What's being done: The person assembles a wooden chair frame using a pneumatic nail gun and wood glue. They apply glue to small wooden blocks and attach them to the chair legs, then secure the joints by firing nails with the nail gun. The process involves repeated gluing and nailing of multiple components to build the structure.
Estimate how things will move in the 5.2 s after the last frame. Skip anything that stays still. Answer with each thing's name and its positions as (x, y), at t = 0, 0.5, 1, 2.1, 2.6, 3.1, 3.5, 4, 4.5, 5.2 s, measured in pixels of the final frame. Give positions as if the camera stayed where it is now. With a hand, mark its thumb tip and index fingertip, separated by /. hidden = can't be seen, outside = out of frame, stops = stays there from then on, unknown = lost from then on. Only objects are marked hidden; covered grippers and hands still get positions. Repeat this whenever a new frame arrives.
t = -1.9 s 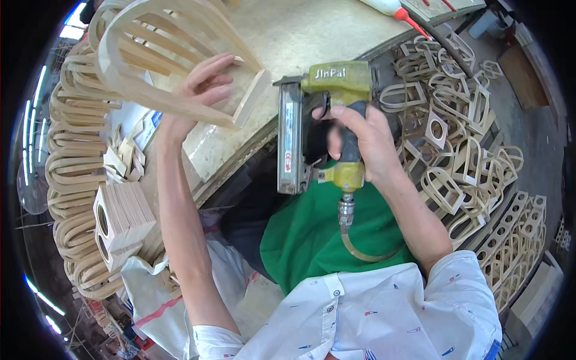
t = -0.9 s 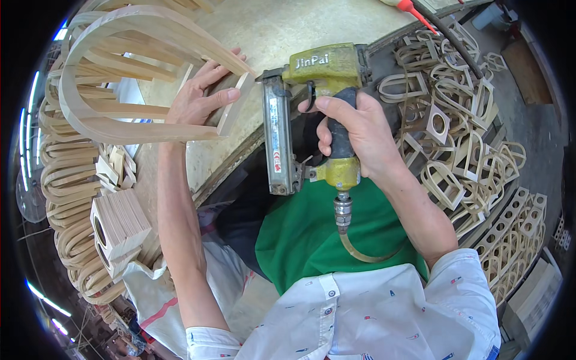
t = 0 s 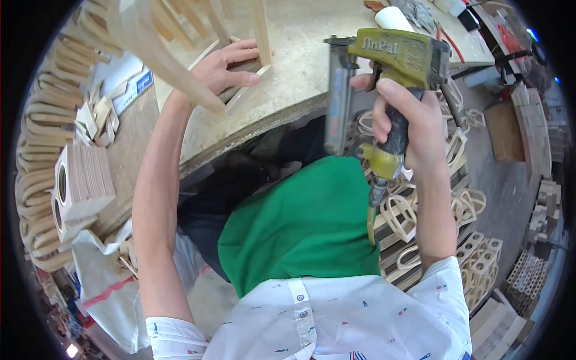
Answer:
arched wooden frame: (193, 45) (204, 51) (204, 54) (194, 51) (200, 35) (200, 39) (199, 59) (176, 20) (169, 36) (199, 30)
yellow-green pneumatic nail gun: (383, 88) (322, 102) (319, 103) (309, 108) (355, 32) (324, 31) stops
white glue bottle with red nozzle: (392, 20) (392, 20) (392, 20) (392, 20) (392, 20) (392, 20) (392, 20) (392, 20) outside outside
left hand: (255, 80)/(266, 56) (257, 80)/(265, 52) (258, 81)/(267, 54) (255, 79)/(266, 52) (243, 68)/(252, 50) (160, 85)/(152, 60) (128, 66)/(155, 59) (156, 125)/(126, 100) (140, 104)/(134, 79) (158, 102)/(142, 76)
right hand: (382, 81)/(365, 84) (341, 116)/(321, 89) (335, 118)/(317, 91) (326, 125)/(305, 99) (349, 21)/(357, 25) (337, 20)/(334, 31) (357, 31)/(351, 27) (245, 66)/(249, 54) outside unknown

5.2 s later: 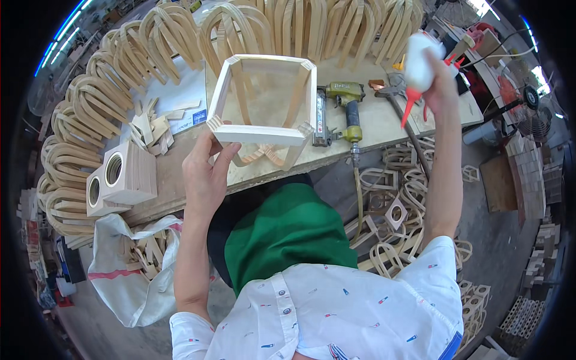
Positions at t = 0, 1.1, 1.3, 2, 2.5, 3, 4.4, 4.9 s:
arched wooden frame: (265, 110) (289, 121) (292, 123) (290, 122) (286, 119) (281, 120) (277, 117) (275, 114)
white glue bottle with red nozzle: (419, 70) (267, 22) (265, 25) (275, 18) outside (333, 6) (376, 19) (379, 31)
left hand: (235, 146)/(225, 125) (239, 144)/(238, 124) (240, 144)/(240, 125) (240, 147)/(241, 125) (238, 147)/(239, 128) (238, 149)/(238, 131) (235, 147)/(235, 129) (232, 145)/(233, 126)
right hand: (426, 50)/(416, 47) outside outside outside outside outside (383, 8)/outside (387, 21)/(385, 13)

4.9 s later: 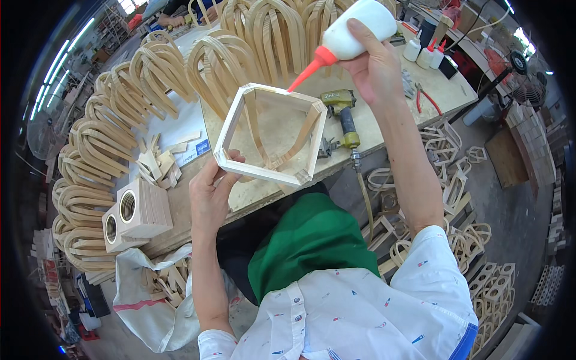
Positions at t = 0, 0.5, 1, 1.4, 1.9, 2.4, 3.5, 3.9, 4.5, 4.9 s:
arched wooden frame: (271, 135) (265, 135) (267, 136) (264, 132) (261, 131) (263, 130) (274, 131) (272, 129) (250, 130) (238, 132)
white glue bottle with red nozzle: (351, 36) (376, 49) (372, 42) (392, 43) (367, 76) (387, 66) (352, 72) (385, 83) (411, 66) (390, 117)
left hand: (236, 171)/(233, 154) (233, 170)/(231, 154) (234, 170)/(232, 154) (237, 168)/(231, 152) (238, 164)/(231, 150) (238, 164)/(233, 150) (247, 165)/(241, 150) (247, 162)/(241, 149) (231, 166)/(227, 153) (219, 171)/(213, 156)
right hand: (356, 25)/(354, 17) (382, 37)/(372, 28) (378, 29)/(371, 18) (400, 30)/(395, 18) (382, 58)/(361, 46) (398, 52)/(383, 38) (361, 55)/(350, 39) (390, 80)/(380, 39) (433, 51)/(415, 37) (380, 112)/(386, 105)

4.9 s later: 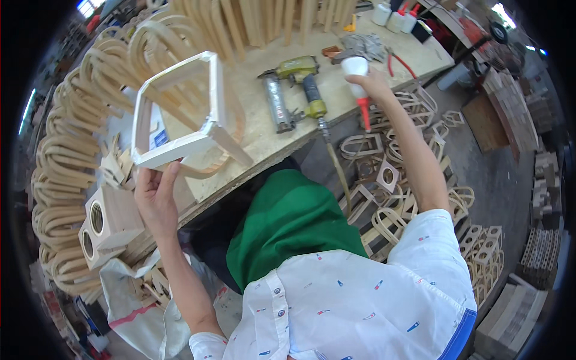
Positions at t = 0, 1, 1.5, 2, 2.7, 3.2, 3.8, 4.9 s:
arched wooden frame: (187, 117) (204, 99) (202, 103) (197, 124) (199, 128) (195, 129) (193, 128) (202, 141)
yellow-green pneumatic nail gun: (295, 87) (295, 87) (295, 87) (295, 87) (295, 87) (295, 87) (295, 87) (329, 41)
square wooden plate with round hole: (97, 216) (97, 216) (95, 214) (109, 91) (174, 81) (173, 82) (174, 80) (162, 93)
left hand: (173, 164)/(165, 149) (116, 198)/(103, 189) (105, 213)/(99, 207) (121, 140)/(132, 105) (172, 125)/(186, 97) (196, 116)/(196, 87) (197, 117)/(198, 88) (208, 109)/(204, 84)
right hand: (347, 77)/(353, 69) (247, 108)/(241, 101) (242, 106)/(236, 99) (231, 116)/(235, 107) (228, 115)/(232, 104) (221, 126)/(228, 115) (221, 127)/(230, 117) (329, 23)/(335, 32)

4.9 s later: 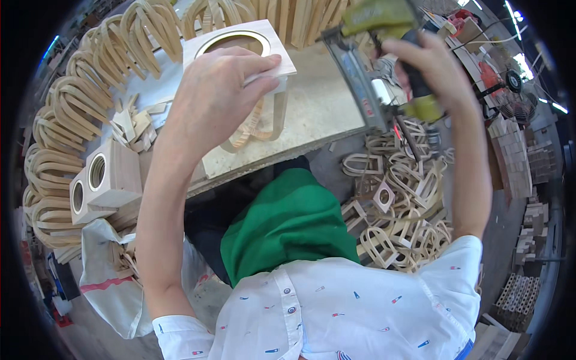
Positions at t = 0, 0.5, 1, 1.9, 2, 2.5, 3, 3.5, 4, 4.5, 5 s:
arched wooden frame: (252, 108) (259, 107) (258, 108) (247, 104) (239, 107) (244, 108) (248, 109) (252, 102) (271, 105) stops
yellow-green pneumatic nail gun: (383, 58) (380, 55) (372, 53) (329, 38) (302, 40) (278, 46) (279, 50) (368, 44) (344, 37) (318, 40) (318, 41)
square wooden plate with round hole: (236, 49) (237, 48) (238, 48) (221, 52) (210, 58) (218, 55) (221, 56) (242, 52) (254, 58) stops
left hand: (269, 80)/(270, 59) (273, 78)/(272, 58) (271, 80)/(267, 60) (228, 100)/(207, 72) (223, 104)/(202, 76) (227, 103)/(205, 73) (236, 103)/(211, 70) (228, 76)/(208, 51) (256, 87)/(230, 55) (263, 88)/(235, 61) (264, 89)/(236, 62)
right hand: (388, 44)/(387, 54) (386, 37)/(400, 54) (379, 36)/(399, 56) (329, 23)/(327, 16) (303, 33)/(305, 25) (277, 38)/(323, 51) (290, 34)/(326, 41) (386, 43)/(380, 39) (360, 32)/(353, 25) (339, 31)/(328, 19) (336, 33)/(329, 24)

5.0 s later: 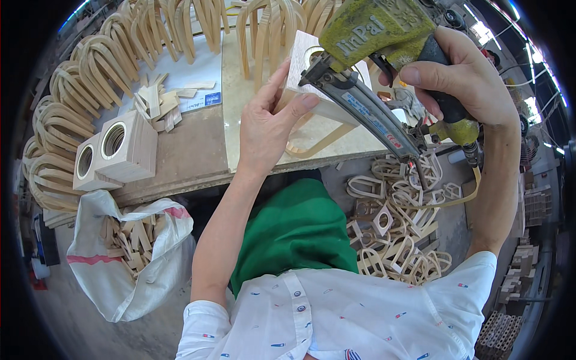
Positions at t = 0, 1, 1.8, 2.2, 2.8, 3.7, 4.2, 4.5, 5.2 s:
arched wooden frame: (320, 115) (319, 120) (322, 122) (320, 113) (312, 103) (371, 182) (398, 289) (422, 289) hidden
yellow-green pneumatic nail gun: (385, 72) (416, 75) (389, 72) (431, 65) (358, 116) stops
square wooden plate with round hole: (324, 67) (333, 74) (334, 77) (332, 66) (320, 59) (398, 148) (413, 295) (428, 305) hidden
left hand: (318, 99)/(289, 67) (299, 110)/(289, 62) (306, 117)/(297, 68) (307, 101)/(291, 57) (305, 97)/(281, 57) (369, 159)/(375, 125) (347, 211)/(356, 201) (308, 204)/(313, 196) (274, 197)/(279, 195)
right hand: (402, 71)/(393, 59) (436, 76)/(423, 65) (409, 71)/(397, 55) (448, 60)/(442, 55) (360, 119)/(358, 105) (332, 236)/(338, 223) (393, 281)/(389, 281) (424, 271)/(423, 271) (359, 213)/(357, 206)

